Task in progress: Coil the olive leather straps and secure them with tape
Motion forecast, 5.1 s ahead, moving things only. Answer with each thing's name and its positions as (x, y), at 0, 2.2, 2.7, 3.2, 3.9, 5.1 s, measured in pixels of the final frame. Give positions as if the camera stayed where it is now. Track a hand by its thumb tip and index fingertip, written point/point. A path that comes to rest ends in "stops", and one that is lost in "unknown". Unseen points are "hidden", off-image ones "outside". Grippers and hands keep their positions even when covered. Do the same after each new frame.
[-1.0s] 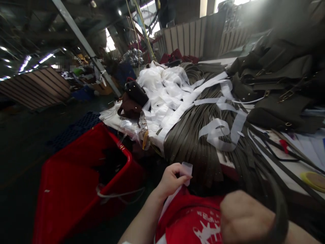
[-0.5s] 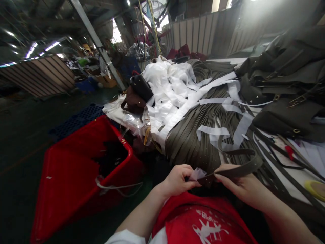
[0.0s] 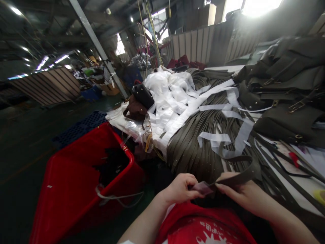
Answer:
olive leather strap: (236, 179) (267, 197) (230, 169) (215, 166) (214, 161) (231, 123)
translucent white strap sleeve: (202, 188) hidden (206, 186) (198, 179) (204, 179) (214, 162)
right hand: (216, 186)/(215, 190) (244, 221)/(224, 211) (231, 162)/(213, 161) (212, 166)/(196, 164) (214, 159)/(201, 158) (235, 95)/(210, 108)

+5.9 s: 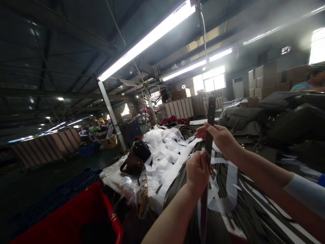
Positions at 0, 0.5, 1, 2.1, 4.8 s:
olive leather strap: (207, 163) (206, 172) (198, 178) outside (192, 210)
translucent white strap sleeve: (204, 197) (203, 197) (198, 186) outside (192, 210)
left hand: (204, 152)/(207, 164) (204, 139)/(207, 151) (195, 124)/(201, 136) outside (193, 223)/(199, 221)
right hand: (203, 122)/(198, 132) (205, 108)/(206, 101) (195, 121)/(192, 118) outside (213, 235)/outside

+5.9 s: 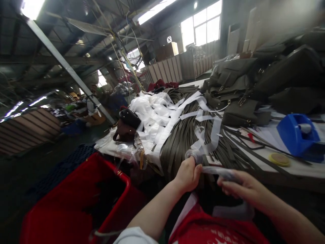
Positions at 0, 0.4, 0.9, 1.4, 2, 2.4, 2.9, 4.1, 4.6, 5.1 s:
olive leather strap: (196, 159) (210, 173) (201, 154) (212, 174) (203, 173) (208, 166) (213, 168) (226, 195) (218, 193) (210, 191)
translucent white strap sleeve: (196, 159) (210, 171) (201, 154) (212, 174) (204, 172) (208, 166) (213, 168) (226, 195) (218, 192) (211, 190)
left hand: (205, 166)/(201, 167) (206, 159)/(210, 179) (207, 160)/(206, 160) (215, 175)/(207, 185) (192, 158)/(202, 166) (204, 156)/(209, 160) (217, 174)/(218, 168) (226, 185)/(223, 195) unknown
right hand: (219, 185)/(215, 187) (220, 178)/(209, 166) (217, 182)/(215, 190) (225, 174)/(223, 170) (225, 183)/(220, 184) (215, 187)/(214, 196) (223, 180)/(218, 188) (222, 202)/(225, 208) (260, 133)/(258, 136) (268, 129)/(265, 130)

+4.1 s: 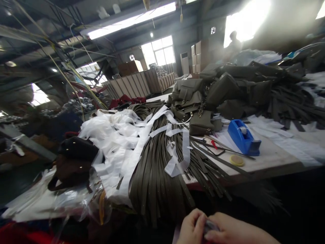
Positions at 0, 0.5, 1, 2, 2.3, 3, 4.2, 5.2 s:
olive leather strap: (209, 227) (201, 228) (194, 228) outside outside outside outside outside
translucent white strap sleeve: (209, 227) (202, 226) (194, 225) outside outside outside outside outside
short white tape strip: hidden hidden (220, 137) (205, 232) (204, 235) (201, 240) (204, 226) (208, 236)
right hand: (208, 241)/outside (220, 141)/(219, 143) (224, 137)/(222, 138) outside outside outside (202, 225)/(203, 235) (207, 238)/(209, 239)

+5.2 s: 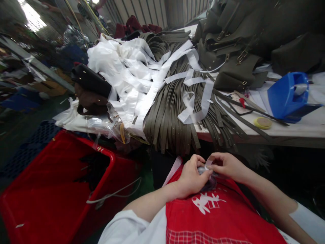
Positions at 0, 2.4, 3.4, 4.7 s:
olive leather strap: (208, 178) hidden (205, 153) (206, 151)
translucent white strap sleeve: (208, 178) hidden (206, 150) (208, 148)
short white tape strip: (208, 166) hidden (205, 146) hidden
right hand: (207, 167)/(208, 168) (303, 119)/(301, 124) (209, 152)/(211, 158) (219, 158)/(213, 152)

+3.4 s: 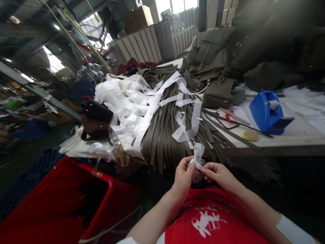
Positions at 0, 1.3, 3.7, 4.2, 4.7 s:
left hand: (196, 162)/(195, 159) (209, 184)/(212, 170) (169, 159)/(169, 156) (170, 153)/(168, 149) (177, 135)/(178, 135)
right hand: (200, 170)/(204, 175) (208, 175)/(204, 169) unknown

